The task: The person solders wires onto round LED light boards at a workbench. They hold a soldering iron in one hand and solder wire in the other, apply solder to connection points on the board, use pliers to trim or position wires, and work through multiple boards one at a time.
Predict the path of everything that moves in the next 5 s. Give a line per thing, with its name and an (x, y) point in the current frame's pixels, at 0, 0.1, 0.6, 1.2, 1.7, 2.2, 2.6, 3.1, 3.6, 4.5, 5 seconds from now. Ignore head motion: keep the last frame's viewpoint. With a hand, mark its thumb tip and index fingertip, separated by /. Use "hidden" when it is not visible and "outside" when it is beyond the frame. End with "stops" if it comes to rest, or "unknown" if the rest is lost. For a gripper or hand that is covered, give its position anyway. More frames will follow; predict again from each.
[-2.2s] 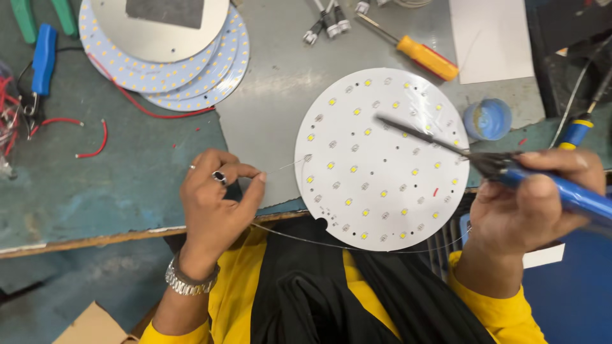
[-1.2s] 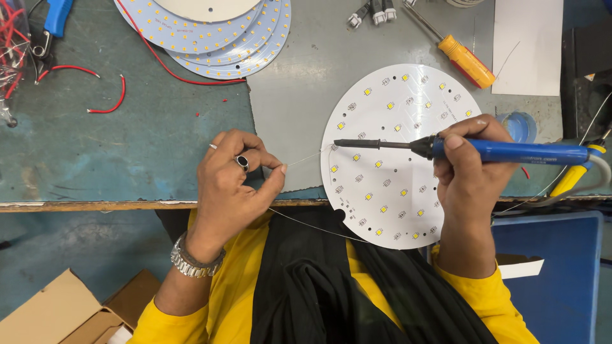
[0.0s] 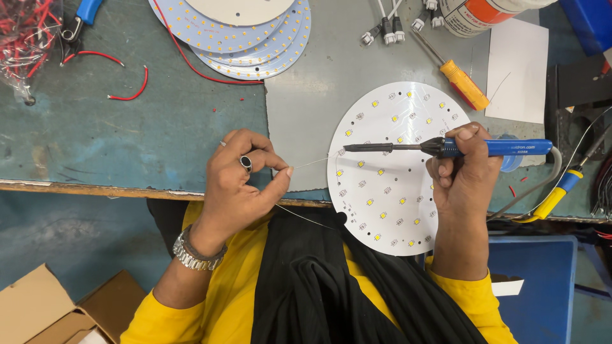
blue soldering iron: (451, 147) (452, 147) (452, 148) (445, 153) (415, 156) (424, 155) (454, 142) (460, 144) stops
thin solder wire: (274, 203) (275, 202) (274, 205) (276, 207) (263, 211) (276, 208) (288, 205) (298, 212) (329, 164) (337, 161) (281, 156)
left hand: (285, 170)/(278, 167) (285, 169)/(278, 166) (287, 172)/(281, 168) (290, 176)/(284, 172) (267, 168)/(264, 163) (253, 164)/(251, 160) (299, 161)/(295, 156) (308, 167)/(300, 167) (330, 165)/(313, 169) (334, 162)/(326, 162) (313, 141)/(300, 147)
right hand: (464, 132)/(454, 141) (464, 133)/(455, 141) (465, 134)/(456, 141) (459, 139)/(454, 145) (427, 144)/(430, 149) (433, 144)/(430, 153) (470, 131)/(456, 136) (481, 136)/(464, 143) (484, 137)/(469, 140) stops

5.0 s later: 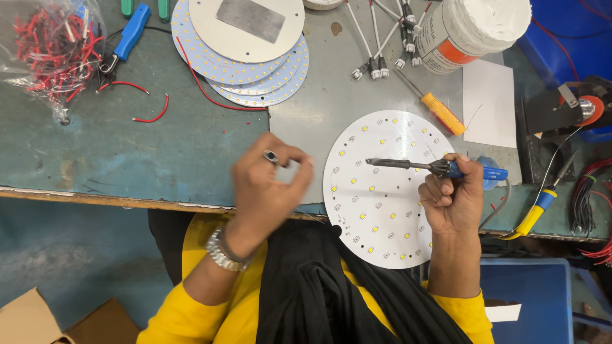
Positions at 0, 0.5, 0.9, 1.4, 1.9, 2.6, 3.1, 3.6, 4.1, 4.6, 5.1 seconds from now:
blue soldering iron: (446, 169) (452, 185) (457, 190) (456, 201) (431, 201) (419, 205) (413, 207) (420, 201) (434, 194) (420, 198) (428, 184)
thin solder wire: (280, 172) (234, 168) stops
left hand: (309, 157)/(297, 163) (324, 194)/(320, 178) (330, 183)/(328, 170) (325, 184)/(324, 176) (328, 176)/(324, 171) (329, 180)/(326, 170) (329, 178)/(325, 170) (329, 181)/(325, 172) (329, 181)/(326, 173) (329, 181)/(326, 168) (328, 183)/(326, 167)
right hand: (463, 157)/(450, 161) (461, 180)/(458, 180) (468, 186)/(470, 183) (466, 201)/(469, 199) (421, 202)/(433, 190) (406, 203)/(419, 189) (400, 202)/(411, 190) (407, 198)/(417, 185) (420, 193)/(432, 184) (407, 193)/(423, 184) (411, 181)/(422, 177)

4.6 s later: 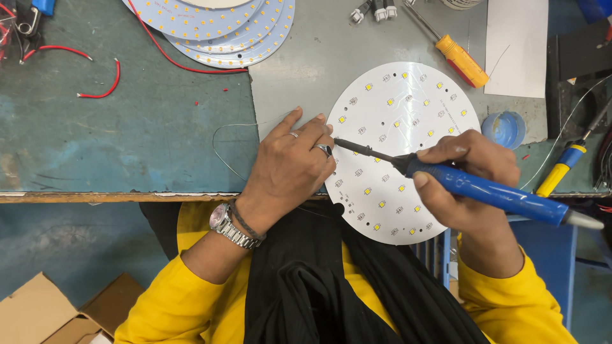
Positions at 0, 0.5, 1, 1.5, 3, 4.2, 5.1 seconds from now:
blue soldering iron: (437, 175) (446, 157) (460, 161) (446, 167) outside hidden hidden
blue-handled cutting pliers: (38, 13) (38, 13) (38, 13) (38, 13) (38, 13) (38, 13) (47, 103)
left hand: (329, 156)/(325, 142) (329, 158)/(326, 140) (330, 156)/(327, 141) (327, 155)/(328, 143) (309, 158)/(304, 163) (328, 152)/(326, 140) (331, 151)/(328, 140)
right hand: (422, 170)/(442, 157) (426, 153)/(438, 148) (442, 159)/(454, 149) (425, 165)/(436, 150) outside (241, 23)/outside (109, 106)/(51, 83)

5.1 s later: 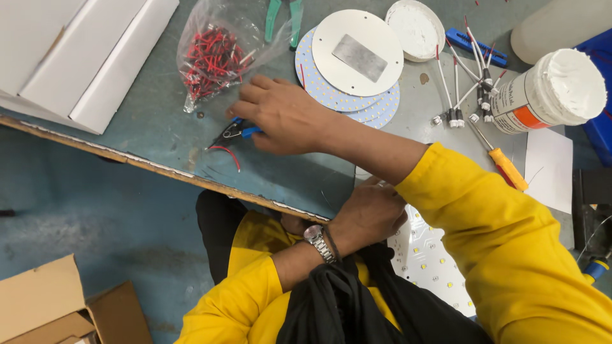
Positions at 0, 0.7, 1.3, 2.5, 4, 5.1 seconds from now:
blue-handled cutting pliers: (245, 129) (322, 104) (475, 186) (441, 202) (429, 201) (414, 119)
left hand: (402, 211)/(401, 203) (399, 210)/(400, 197) (394, 212)/(393, 202) (395, 211)/(394, 202) (392, 212)/(391, 208) (388, 212)/(382, 214)
right hand: (259, 138)/(234, 115) (319, 63)/(295, 70) (453, 198)/(426, 151) (444, 226)/(421, 198) (449, 216)/(419, 193) (469, 181)/(478, 153)

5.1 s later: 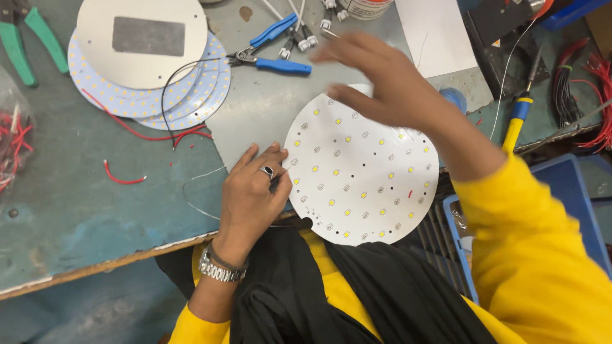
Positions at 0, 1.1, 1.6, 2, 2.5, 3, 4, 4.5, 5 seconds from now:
blue soldering iron: hidden hidden hidden hidden (593, 168) (470, 171) (465, 167) (463, 166) (432, 221)
thin solder wire: (185, 197) (234, 164) (222, 157) (236, 160) (229, 159) (228, 160) (325, 187) hidden hidden
large round white LED board: (361, 164) (361, 164) (361, 164) (361, 164) (361, 164) (361, 164) (361, 164) (347, 148) (327, 141)
left hand: (284, 171)/(279, 176) (230, 162)/(229, 157) (218, 168)/(219, 161) (230, 166)/(232, 159) (223, 170)/(226, 162) (216, 178)/(207, 167) (415, 247)/(415, 231) (351, 231)/(360, 199) (427, 260)/(422, 253)
right hand: (336, 94)/(324, 60) (600, 23)/(605, 27) unknown

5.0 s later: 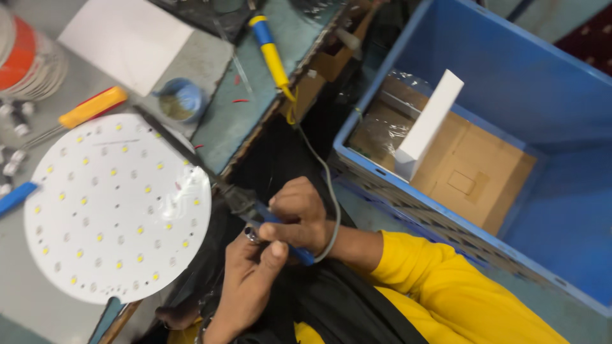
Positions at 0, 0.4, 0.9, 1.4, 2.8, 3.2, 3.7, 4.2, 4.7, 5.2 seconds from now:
blue soldering iron: (244, 204) (197, 166) (308, 162) (312, 148) (308, 137) (314, 140) hidden hidden hidden hidden
flat metal file: hidden hidden hidden (387, 44) (320, 113) (296, 134) (266, 128) (263, 123) (242, 111) (255, 116)
left hand: (281, 241)/(285, 231) (257, 188)/(259, 166) (340, 176)/(335, 170) (339, 142)/(331, 153) (322, 132)/(322, 134) (326, 136)/(323, 130) (332, 139)/(330, 138) (338, 140)/(333, 145) (337, 142)/(334, 144) (333, 139)/(333, 140)
right hand: (264, 237)/(265, 219) (343, 197)/(338, 198) (340, 38)/(346, 20) (400, 49)/(408, 60) (349, 165)/(341, 128) (336, 181)/(316, 151) (311, 183)/(285, 144) (304, 174)/(277, 136) (290, 166)/(260, 128) (297, 167)/(270, 132)

